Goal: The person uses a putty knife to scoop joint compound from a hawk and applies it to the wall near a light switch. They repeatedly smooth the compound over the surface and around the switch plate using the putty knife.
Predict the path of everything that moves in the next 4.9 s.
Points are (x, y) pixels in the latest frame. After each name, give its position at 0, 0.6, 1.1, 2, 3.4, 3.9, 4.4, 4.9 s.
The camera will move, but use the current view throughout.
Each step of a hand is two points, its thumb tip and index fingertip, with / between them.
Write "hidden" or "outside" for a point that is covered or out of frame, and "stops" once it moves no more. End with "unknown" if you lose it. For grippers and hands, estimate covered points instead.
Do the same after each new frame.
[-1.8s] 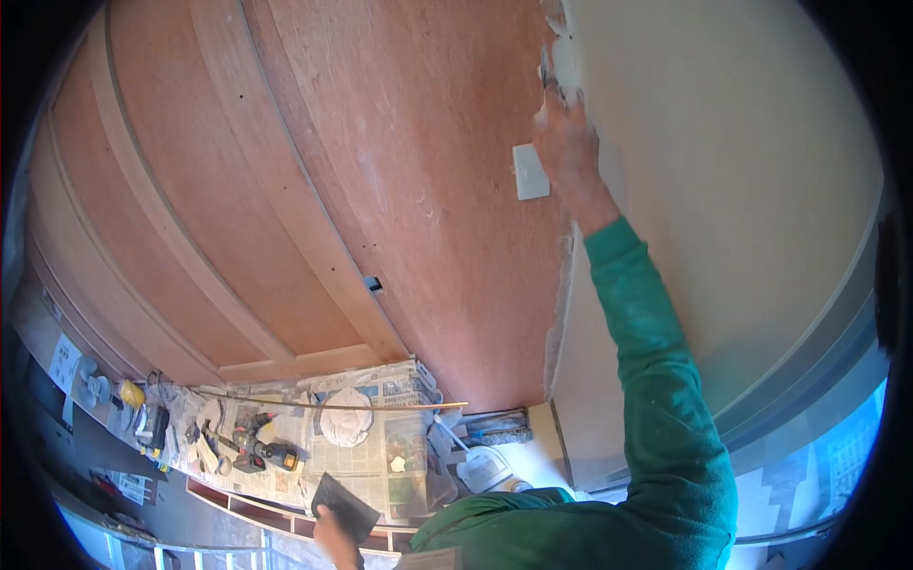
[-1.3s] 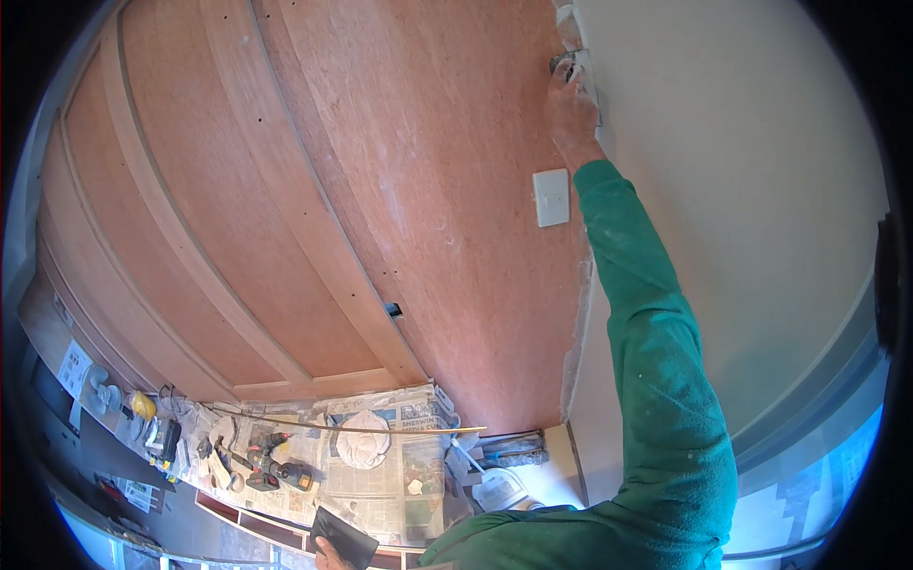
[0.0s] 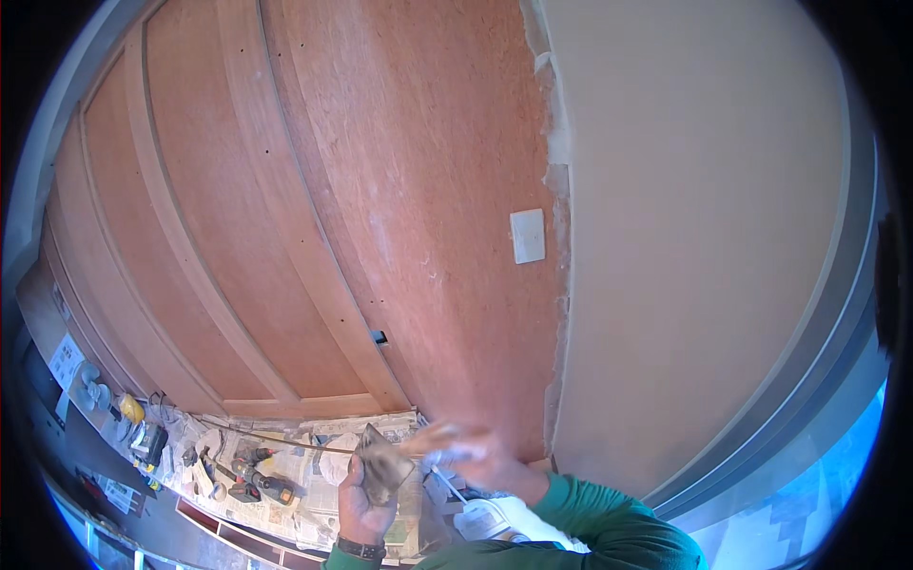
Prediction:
plain steel scraper blade (hawk): (382, 462) (353, 494) (344, 526) (336, 540) (361, 495) (381, 459) (347, 496) (332, 527)
wide putty knife with dark grip: (432, 443) (465, 430) (509, 143) hidden (548, 227) (448, 484) (546, 340) (536, 203)
left hand: (351, 461)/(364, 449) (325, 487)/(336, 474) (325, 520)/(330, 507) (316, 538)/(319, 524) (326, 491)/(341, 474) (353, 448)/(371, 434) (326, 487)/(337, 477) (310, 524)/(318, 511)
right hand: (440, 461)/(414, 442) (484, 444)/(475, 427) (545, 171)/(530, 143) (534, 23)/(541, 25) (553, 252)/(553, 238) (466, 501)/(447, 471) (560, 346)/(556, 336) (549, 189)/(547, 186)

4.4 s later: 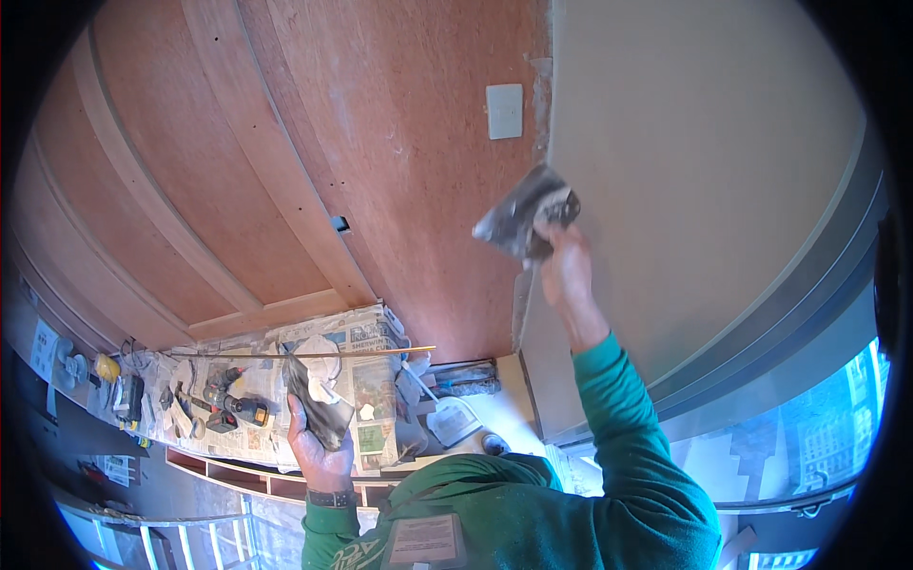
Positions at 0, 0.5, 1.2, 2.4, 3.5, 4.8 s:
plain steel scraper blade (hawk): (318, 403) (307, 442) (308, 448) (312, 403) (317, 386) (312, 434)
wide putty knife with dark grip: (526, 215) (516, 79) outside (338, 387) (418, 373) (513, 0)
left hand: (295, 397)/(305, 383) (285, 443)/(291, 427) (288, 452)/(295, 435) (281, 406)/(290, 383) (285, 380)/(296, 364) (285, 427)/(301, 421)
right hand: (543, 222)/(538, 213) (532, 65)/(530, 63) outside (389, 393)/(351, 381) (456, 384)/(427, 382) (530, 2)/outside

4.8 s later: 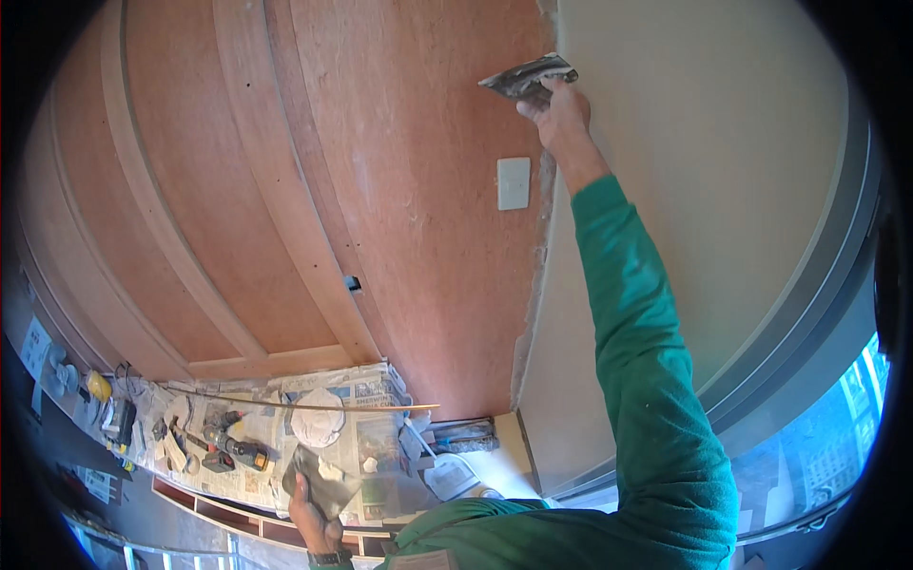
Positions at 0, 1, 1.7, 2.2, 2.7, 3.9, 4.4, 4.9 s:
plain steel scraper blade (hawk): (321, 483) (323, 499) (320, 486) (316, 406) (297, 470) (311, 507) (315, 490) (319, 504)
wide putty knife with dark grip: (528, 77) outside outside (355, 375) (423, 401) (528, 139) (522, 55) (511, 29)
left hand: (295, 474)/(310, 470) (300, 499)/(307, 488) (299, 489)/(303, 479) (287, 410)/(296, 392) (276, 472)/(282, 458) (296, 510)/(300, 495) (297, 490)/(303, 477) (300, 507)/(304, 494)
right hand: (543, 79)/(541, 74) outside outside (397, 381)/(366, 365) (450, 410)/(432, 403) (551, 132)/(546, 128) (545, 31)/(536, 29) outside

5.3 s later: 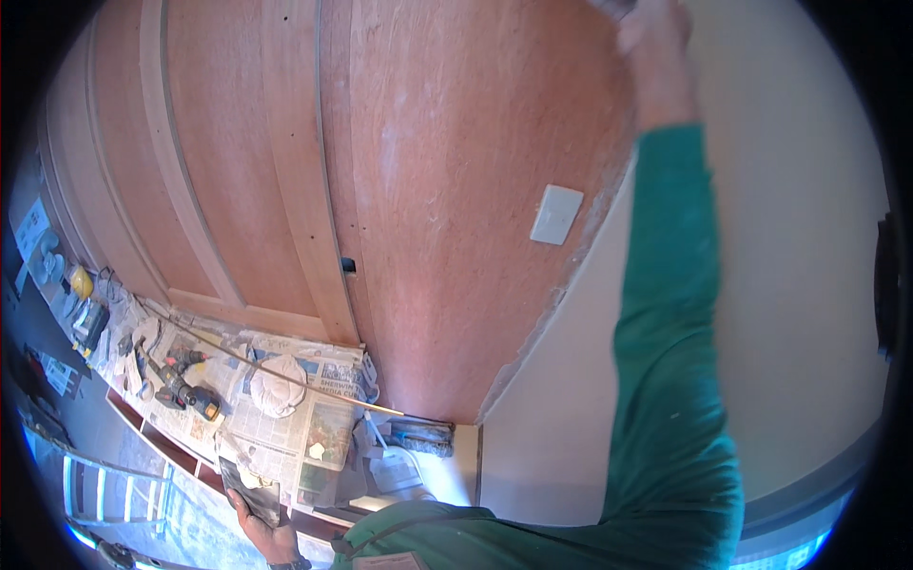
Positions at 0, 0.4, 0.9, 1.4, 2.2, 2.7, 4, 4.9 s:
plain steel scraper blade (hawk): (251, 492) (247, 451) (265, 494) (242, 548) outside (235, 540) (229, 528) (271, 547)
wide putty knife with dark grip: (613, 6) (356, 356) (325, 507) (412, 515) (457, 512) (470, 447) (515, 354) (423, 498)
left hand: (230, 492)/(239, 477) (220, 460)/(231, 436) (230, 486)/(252, 467) (225, 545)/(231, 533) outside/(259, 567) (250, 555)/(222, 529) (214, 523)/(231, 521) (243, 547)/(254, 524)
right hand: outside (381, 378)/(370, 357) (375, 534)/(332, 518) (436, 531)/(427, 517) (466, 515)/(465, 502) (494, 471)/(477, 452) (513, 373)/(511, 352) (438, 513)/(439, 497)

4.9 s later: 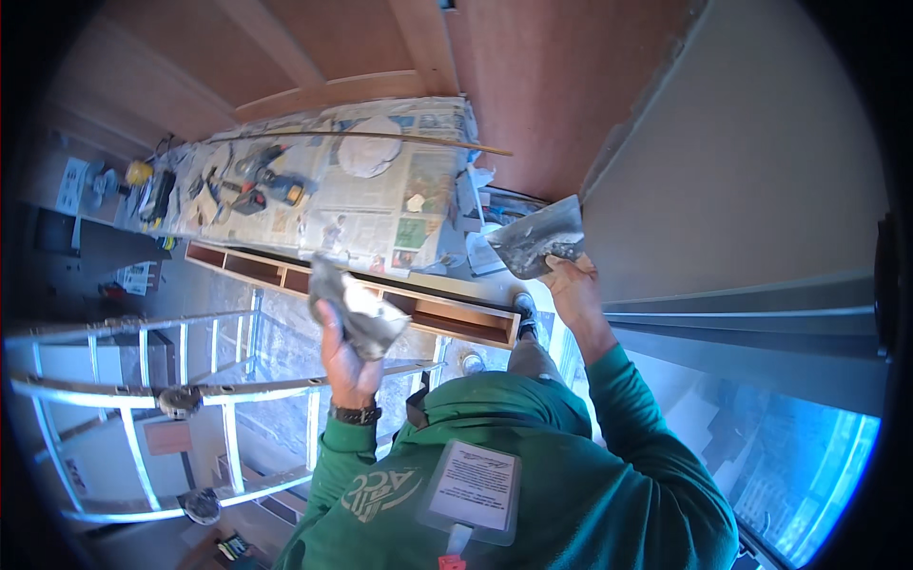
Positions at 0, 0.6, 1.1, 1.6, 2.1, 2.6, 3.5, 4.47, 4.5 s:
plain steel scraper blade (hawk): (357, 308) (363, 383) (387, 456) (378, 494) (317, 510) (299, 532) (326, 525) stops
wide putty knife with dark grip: (539, 238) (442, 410) (584, 419) (588, 433) (484, 405) (440, 445) (492, 446) (496, 454) (497, 455)
left hand: (320, 313)/(337, 282) (323, 386)/(345, 349) (355, 462)/(367, 437) (347, 505)/(354, 480) (300, 531)/(305, 498) (294, 542)/(298, 525) (317, 538)/(319, 519) (320, 543)/(324, 512) (317, 540)/(321, 502)
right hand: (555, 258)/(557, 239) (480, 428)/(447, 416) (589, 425)/(590, 423) (590, 438)/(595, 433) (491, 417)/(496, 401) (454, 452)/(451, 434) (510, 449)/(506, 435) (515, 455)/(509, 437) (515, 455)/(511, 438)

